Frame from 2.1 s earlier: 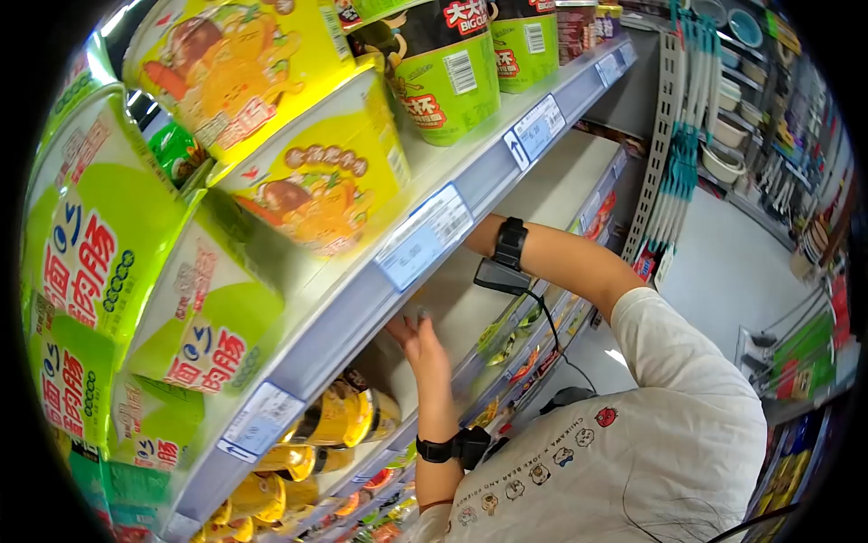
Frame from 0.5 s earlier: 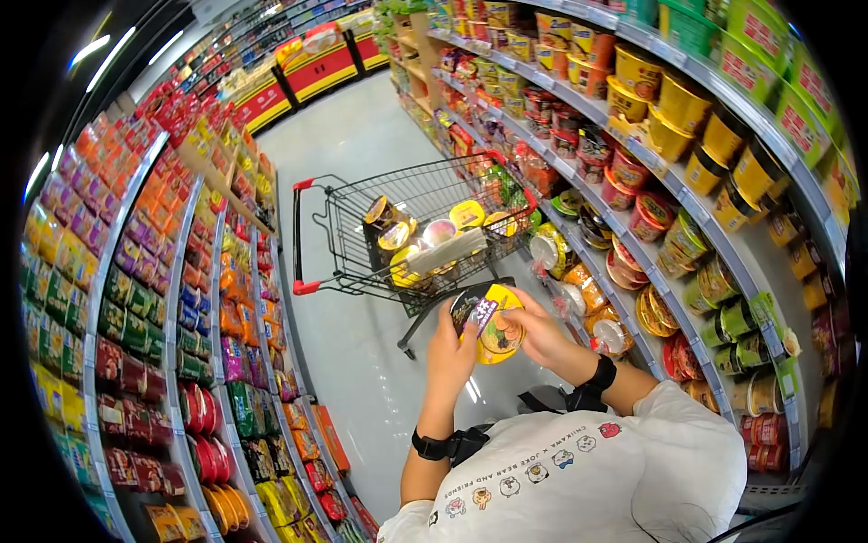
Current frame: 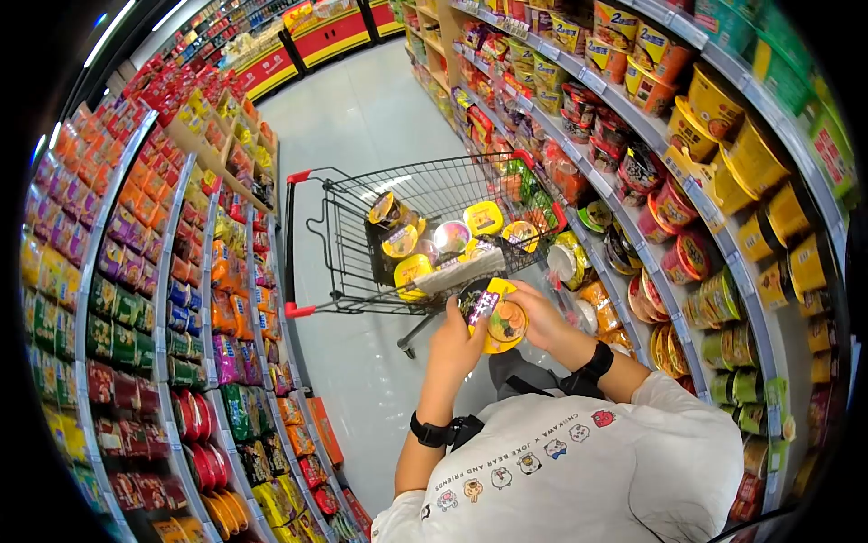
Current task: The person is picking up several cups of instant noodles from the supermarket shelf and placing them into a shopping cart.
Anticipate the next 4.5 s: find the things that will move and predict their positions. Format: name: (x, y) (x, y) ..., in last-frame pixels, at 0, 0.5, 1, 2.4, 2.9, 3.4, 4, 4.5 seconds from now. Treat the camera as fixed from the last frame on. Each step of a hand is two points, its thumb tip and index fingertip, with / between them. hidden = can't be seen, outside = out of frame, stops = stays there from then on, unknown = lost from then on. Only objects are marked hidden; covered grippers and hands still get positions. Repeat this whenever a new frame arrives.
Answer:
yellow and black noodle cup with purple lid label: (491, 315) (489, 224) (444, 227) (417, 208) stops
left hand: (483, 318)/(453, 298) (480, 215)/(453, 202) (433, 217)/(417, 216) (480, 174)/(478, 172) (660, 254)/(671, 252) (748, 282)/(771, 260) (772, 278)/(795, 252) (802, 299)/(811, 253)
right hand: (509, 294)/(497, 284) (504, 193)/(493, 192) (446, 194)/(443, 197) (487, 208)/(496, 197) (663, 297)/(675, 292) (733, 354)/(749, 352) (790, 299)/(812, 311) (801, 296)/(819, 301)

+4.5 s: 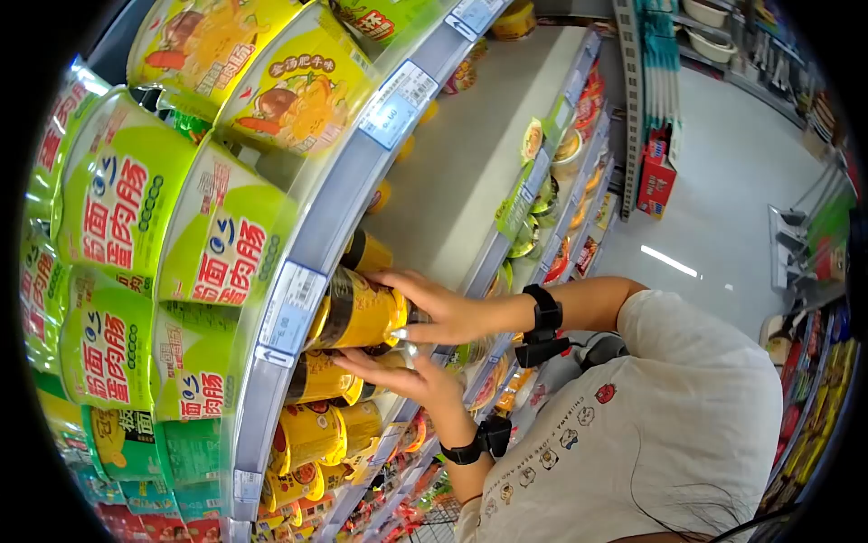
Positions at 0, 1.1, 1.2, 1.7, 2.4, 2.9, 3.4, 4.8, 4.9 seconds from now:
yellow and black noodle cup: (361, 311) outside outside outside outside outside stops
left hand: (407, 347)/(337, 355) outside outside outside outside outside outside (465, 408)/(419, 399) (437, 392)/(392, 383)
right hand: (401, 336)/(377, 276) outside/(512, 531) (566, 542)/(525, 531) (465, 538)/(455, 538) outside outside outside (592, 347)/(576, 337) (544, 338)/(523, 319)

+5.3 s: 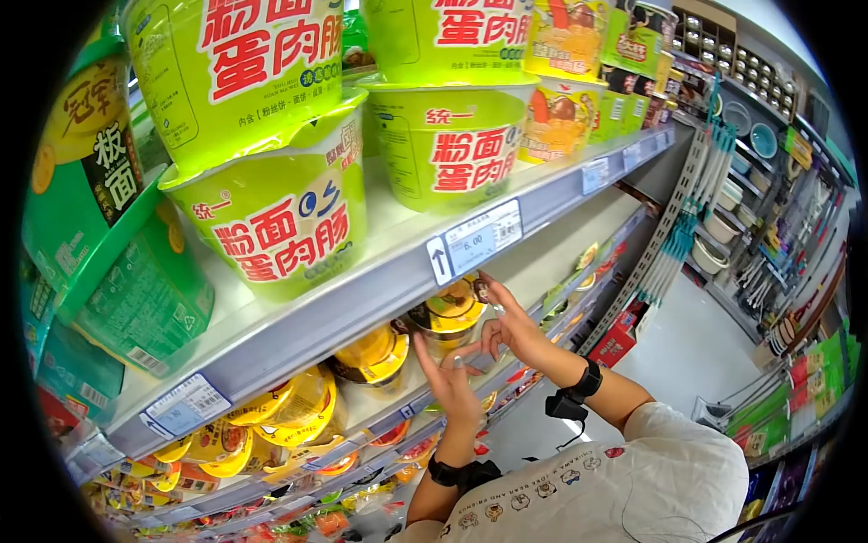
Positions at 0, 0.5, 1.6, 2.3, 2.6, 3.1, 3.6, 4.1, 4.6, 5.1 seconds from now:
yellow and black noodle cup: (449, 311) (517, 329) outside outside outside outside outside outside outside outside
left hand: (455, 357)/(414, 334) (543, 381)/(490, 350) outside unknown
right hand: (493, 316)/(487, 280) (565, 337)/(552, 287) outside unknown

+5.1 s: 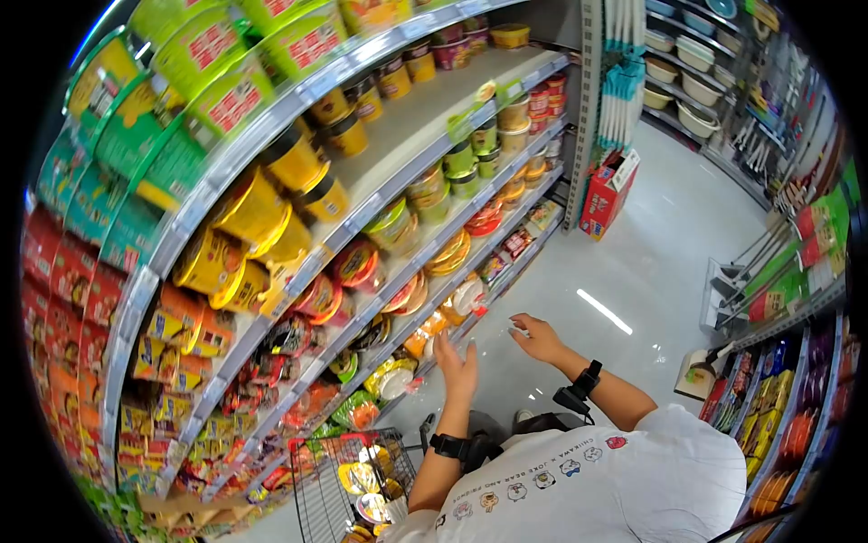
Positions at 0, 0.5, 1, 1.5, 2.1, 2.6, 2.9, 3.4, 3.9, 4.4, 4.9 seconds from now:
yellow and black noodle cup: (293, 159) (293, 159) (293, 159) (300, 166) (369, 156) (336, 296) (332, 471) (359, 521) (299, 479) (315, 472) (330, 462)
left hand: (472, 345)/(443, 329) (422, 240)/(381, 220) (331, 203)/(290, 182) (341, 184)/(292, 176) (402, 197)/(356, 191) (371, 323)/(318, 332) (368, 485)/(334, 492) (372, 524)/(358, 532) (316, 486)/(303, 495) (322, 482)/(328, 482) (325, 472)/(332, 468)
right hand: (511, 334)/(514, 320) (491, 269)/(486, 253) (346, 154)/(338, 140) (309, 170)/(307, 132) (386, 179)/(372, 144) (371, 327)/(333, 287) (378, 474)/(322, 443) (359, 512)/(349, 504) (294, 470)/(298, 468) (305, 470)/(305, 462) (324, 461)/(327, 449)

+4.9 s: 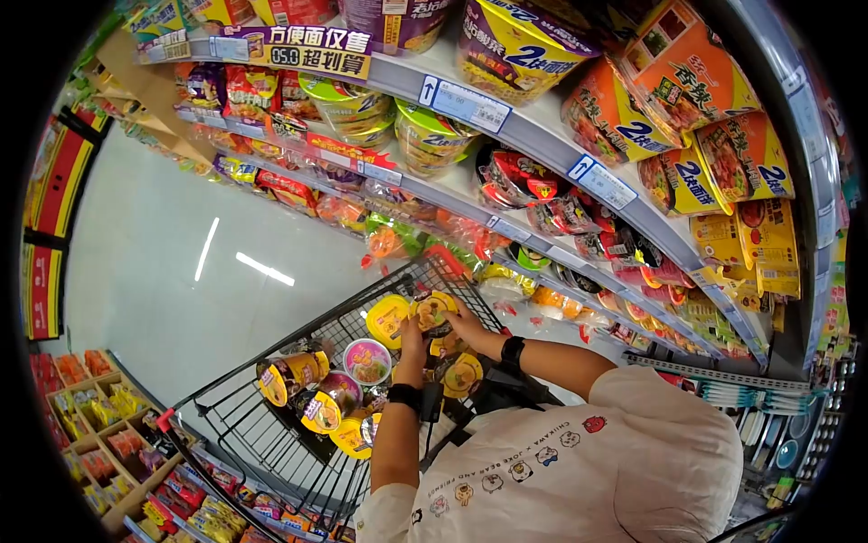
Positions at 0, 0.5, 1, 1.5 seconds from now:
left hand: (414, 312)/(417, 311) (421, 320)/(416, 316) (432, 346)/(413, 341) (493, 420)/(467, 421)
right hand: (443, 314)/(448, 299) (450, 320)/(457, 304) (460, 341)/(455, 332) (492, 370)/(481, 354)

